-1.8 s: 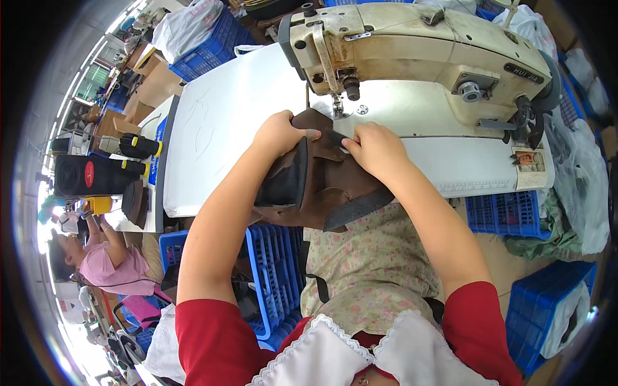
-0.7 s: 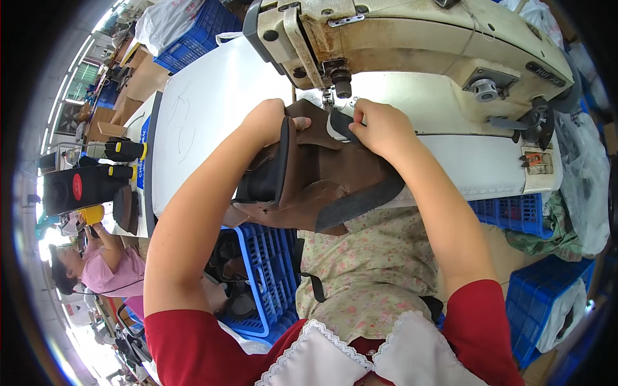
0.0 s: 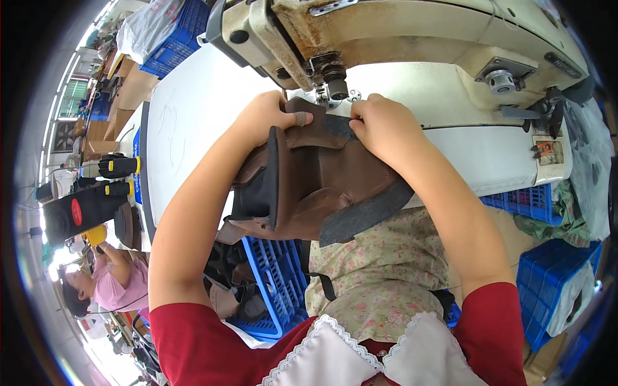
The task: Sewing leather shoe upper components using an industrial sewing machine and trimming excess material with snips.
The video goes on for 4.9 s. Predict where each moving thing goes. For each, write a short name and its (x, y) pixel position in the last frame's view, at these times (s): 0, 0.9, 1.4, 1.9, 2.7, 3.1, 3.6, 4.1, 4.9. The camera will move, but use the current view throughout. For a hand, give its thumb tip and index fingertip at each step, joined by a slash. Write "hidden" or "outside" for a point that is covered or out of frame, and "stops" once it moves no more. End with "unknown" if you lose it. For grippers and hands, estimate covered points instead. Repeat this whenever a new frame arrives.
left hand: (311, 122)/(286, 116) (319, 124)/(291, 118) (317, 113)/(293, 116) (315, 114)/(300, 112) (314, 117)/(294, 116) (313, 116)/(294, 114) (312, 105)/(298, 108) (315, 102)/(303, 103) (316, 101)/(299, 100)
right hand: (355, 123)/(359, 117) (353, 143)/(348, 134) (363, 131)/(347, 120) (364, 138)/(350, 130) (363, 137)/(350, 129) (361, 135)/(347, 128) (357, 116)/(346, 117) (357, 115)/(343, 110) (355, 111)/(341, 106)

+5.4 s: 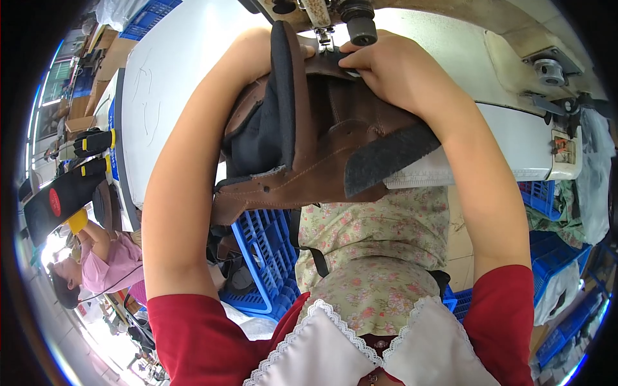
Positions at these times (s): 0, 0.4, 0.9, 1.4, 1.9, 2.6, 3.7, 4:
brown leather shoe upper: (314, 130) (319, 129) (317, 130) (316, 131) (317, 129) (314, 131) (310, 114) (308, 111)
left hand: (312, 51)/(291, 53) (309, 50)/(292, 51) (316, 51)/(295, 52) (315, 52)/(291, 54) (305, 56)/(288, 53) (304, 81)/(302, 63) (303, 56)/(301, 45) (293, 32)/(290, 40)

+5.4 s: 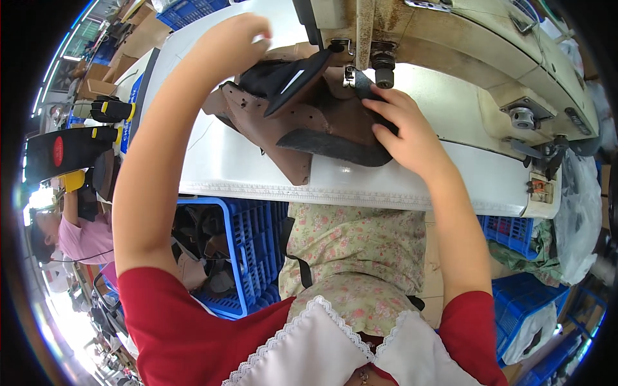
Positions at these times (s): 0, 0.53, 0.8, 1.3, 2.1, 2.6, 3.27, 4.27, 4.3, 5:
brown leather shoe upper: (307, 111) (301, 106) (298, 107) (293, 103) (290, 101) (285, 94) (283, 82) (286, 67) (286, 66) (291, 63)
left hand: (262, 45)/(259, 37) (346, 157)/(363, 115) (349, 139)/(356, 112) (338, 151)/(357, 123) (335, 146)/(355, 121) (324, 143)/(347, 116) (314, 137)/(338, 111) (306, 114)/(331, 97) (306, 113)/(331, 96) (316, 106)/(327, 93)
right hand: (381, 123)/(373, 101) (407, 151)/(379, 112) (382, 111)/(368, 94) (374, 110)/(367, 98) (375, 109)/(368, 96) (375, 116)/(368, 104) (370, 120)/(364, 102) stops

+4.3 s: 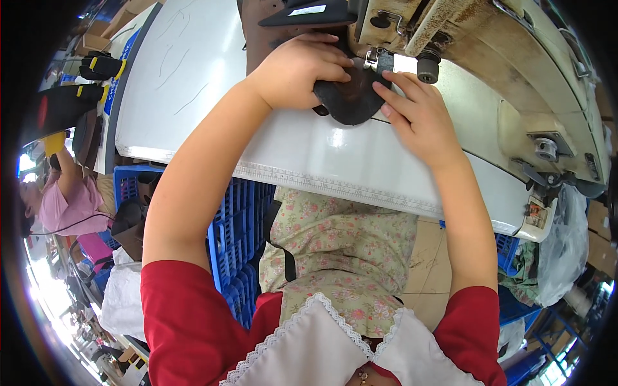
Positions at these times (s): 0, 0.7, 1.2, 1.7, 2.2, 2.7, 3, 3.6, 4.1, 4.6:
sewing machine handwheel: (593, 187) (593, 187) (593, 187) (593, 187) (593, 187) (593, 187) (596, 171) (599, 181) (598, 178) (597, 185)
left hand: (314, 90)/(346, 76) (327, 85)/(342, 72) (329, 89)/(344, 72) (328, 89)/(345, 73) (327, 88)/(342, 75) (319, 88)/(340, 72) (319, 86)/(338, 74) (324, 87)/(340, 75) (320, 87)/(339, 74) (314, 83)/(332, 69)
right hand: (388, 108)/(380, 88) (385, 109)/(379, 87) (386, 110)/(379, 88) (386, 110)/(380, 87) (412, 142)/(413, 128) (600, 193)/(599, 184) (596, 176)/(594, 173) (584, 190)/(584, 183) (593, 180)/(585, 180) (546, 215)/(546, 207)

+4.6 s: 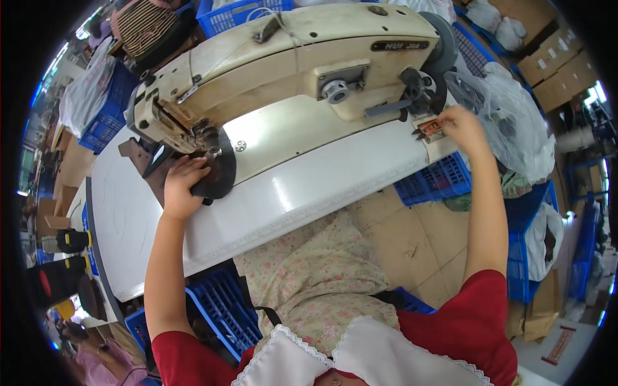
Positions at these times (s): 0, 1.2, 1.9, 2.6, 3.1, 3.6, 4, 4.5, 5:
brown leather shoe upper: (176, 166) (166, 185) (157, 202) (149, 221) (147, 217) (148, 223) (131, 209) (133, 214) (126, 231)
orange thread snips: (430, 128) (208, 178) (205, 191) (203, 201) (198, 194) (207, 191) (191, 188) (172, 188) (175, 187)
left hand: (203, 186)/(207, 170) (228, 191)/(219, 173) (206, 216)/(200, 194) (190, 242)/(184, 221) (191, 239)/(184, 217) (192, 245)/(184, 220) (157, 237)/(152, 206) (153, 235)/(150, 210) (125, 255)/(122, 242)
right hand: (450, 120)/(445, 114) (197, 175)/(194, 140) (222, 169)/(222, 158) (206, 212)/(204, 195) (200, 205)/(198, 191) (206, 202)/(204, 185) (195, 195)/(193, 185) (179, 195)/(180, 193) (176, 195)/(175, 181)

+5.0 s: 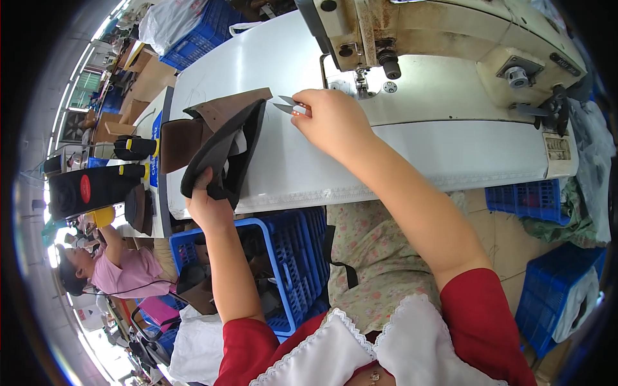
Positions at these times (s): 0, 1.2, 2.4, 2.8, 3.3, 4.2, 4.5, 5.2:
brown leather shoe upper: (214, 143) (214, 144) (216, 139) (217, 140) (216, 141) (213, 144) (215, 153) (278, 169)
orange thread snips: (294, 108) (292, 112) (287, 99) (277, 103) (279, 106) (394, 136) (549, 147) (576, 167)
left hand: (205, 170)/(204, 155) (208, 176)/(208, 163) (213, 176)/(212, 163) (217, 178)/(218, 163) (218, 183)/(220, 166) (213, 183)/(207, 174) (211, 195)/(203, 185) (339, 187)/(302, 146)
right hand: (297, 116)/(298, 101) (294, 120)/(298, 110) (296, 104)/(298, 99) (284, 113)/(289, 114) (289, 116)/(297, 106) (346, 155)/(341, 132) (548, 153)/(543, 141) (352, 195)/(336, 164)

